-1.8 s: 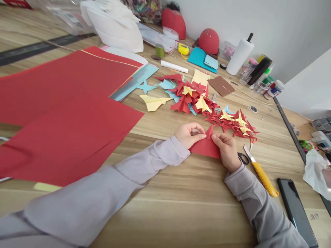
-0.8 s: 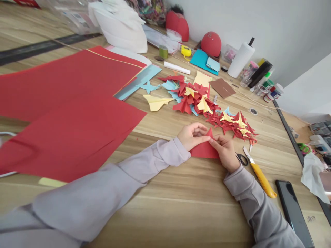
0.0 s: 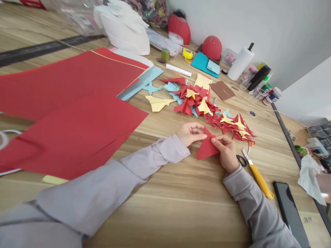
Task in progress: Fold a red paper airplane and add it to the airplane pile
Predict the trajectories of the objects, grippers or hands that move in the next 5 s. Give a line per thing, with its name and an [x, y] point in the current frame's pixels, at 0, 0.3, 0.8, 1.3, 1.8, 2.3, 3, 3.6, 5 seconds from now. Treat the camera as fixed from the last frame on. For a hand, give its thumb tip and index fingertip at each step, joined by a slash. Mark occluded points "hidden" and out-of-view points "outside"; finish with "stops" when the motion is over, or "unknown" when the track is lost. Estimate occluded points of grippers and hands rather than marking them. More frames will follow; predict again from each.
red paper airplane: [208, 145] [212, 141] [216, 141] [216, 143] [214, 142] [217, 142] [218, 139] [218, 141] [218, 143]
left hand: [210, 139]/[206, 131] [209, 139]/[203, 131] [209, 141]/[209, 135] [212, 142]/[210, 138] [212, 140]/[209, 142] [210, 141]/[212, 133] [213, 138]/[211, 138] [213, 142]/[208, 141] [214, 148]/[207, 144]
right hand: [211, 140]/[213, 141] [215, 138]/[215, 135] [212, 140]/[212, 139] [210, 141]/[210, 139] [208, 143]/[207, 140] [211, 141]/[212, 140] [221, 145]/[211, 140] [209, 142]/[208, 145] [208, 144]/[210, 147]

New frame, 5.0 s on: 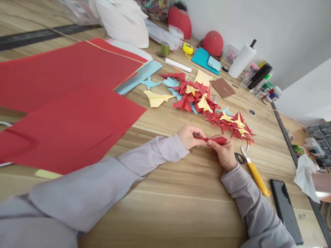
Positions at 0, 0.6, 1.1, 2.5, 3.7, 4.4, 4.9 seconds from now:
left hand: [213, 146]/[206, 141] [212, 144]/[207, 137] [207, 129]/[210, 123] [211, 142]/[207, 138] [212, 140]/[207, 135] [209, 140]/[206, 138] [212, 139]/[207, 136]
right hand: [207, 142]/[209, 144] [210, 141]/[211, 144] [214, 135]/[216, 138] [206, 142]/[206, 144] [212, 137]/[209, 141] [217, 134]/[212, 135] [208, 138]/[207, 141]

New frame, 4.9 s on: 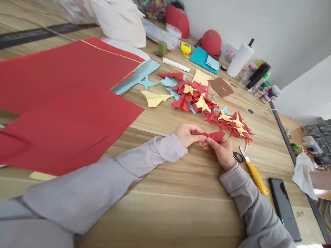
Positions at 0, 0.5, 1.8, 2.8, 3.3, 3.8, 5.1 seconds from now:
right hand: [207, 138]/[206, 141] [207, 138]/[206, 142] [207, 138]/[219, 121] [208, 138]/[208, 137] [207, 139]/[206, 137] [207, 139]/[208, 138] [207, 139]/[209, 135]

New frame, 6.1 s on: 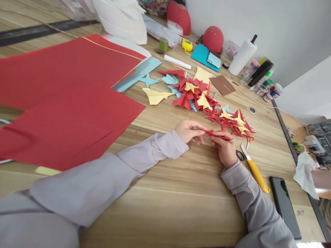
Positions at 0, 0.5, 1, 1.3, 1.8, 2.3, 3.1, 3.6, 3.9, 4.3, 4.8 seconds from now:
red paper airplane: [218, 135] [218, 135] [217, 134] [217, 136] [215, 136] [216, 137] [215, 134] [215, 135] [213, 136] [213, 138] [211, 139]
left hand: [208, 134]/[209, 132] [206, 132]/[209, 129] [207, 135]/[211, 128] [209, 135]/[209, 133] [210, 137]/[208, 135] [212, 137]/[207, 135] [212, 136]/[205, 130] [212, 135]/[204, 128] [211, 137]/[205, 130] [210, 135]/[204, 125] [212, 134]/[208, 130]
right hand: [211, 137]/[214, 134] [213, 136]/[215, 133] [213, 136]/[215, 133] [208, 137]/[209, 133] [209, 139]/[212, 136] [209, 139]/[210, 138] [209, 138]/[210, 135] [213, 136]/[210, 134] [215, 133]/[223, 120] [207, 138]/[211, 131] [209, 136]/[208, 133]

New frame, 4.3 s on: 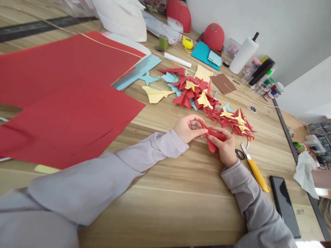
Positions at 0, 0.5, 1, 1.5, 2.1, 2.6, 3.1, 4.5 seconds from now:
red paper airplane: [213, 137] [211, 138] [207, 140] [210, 139] [209, 139] [206, 143] [206, 144] [206, 146]
left hand: [211, 134]/[204, 124] [212, 133]/[209, 128] [213, 136]/[210, 127] [211, 134]/[209, 128] [209, 131]/[209, 127] [208, 134]/[207, 130] [208, 134]/[205, 130] [214, 135]/[205, 133]
right hand: [208, 137]/[211, 130] [209, 135]/[208, 132] [206, 137]/[206, 135] [209, 136]/[210, 134] [207, 133]/[206, 134] [202, 138]/[205, 138] stops

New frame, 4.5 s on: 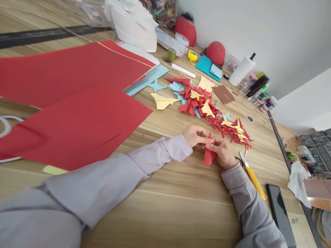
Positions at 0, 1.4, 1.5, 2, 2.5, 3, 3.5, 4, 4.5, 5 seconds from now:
left hand: [217, 143]/[208, 141] [216, 136]/[210, 135] [216, 136]/[210, 135] [214, 136]/[210, 136] [214, 130]/[209, 137] [213, 133]/[210, 134] [212, 136]/[210, 133] [212, 139]/[210, 136] [215, 141]/[211, 137] [216, 142]/[210, 138]

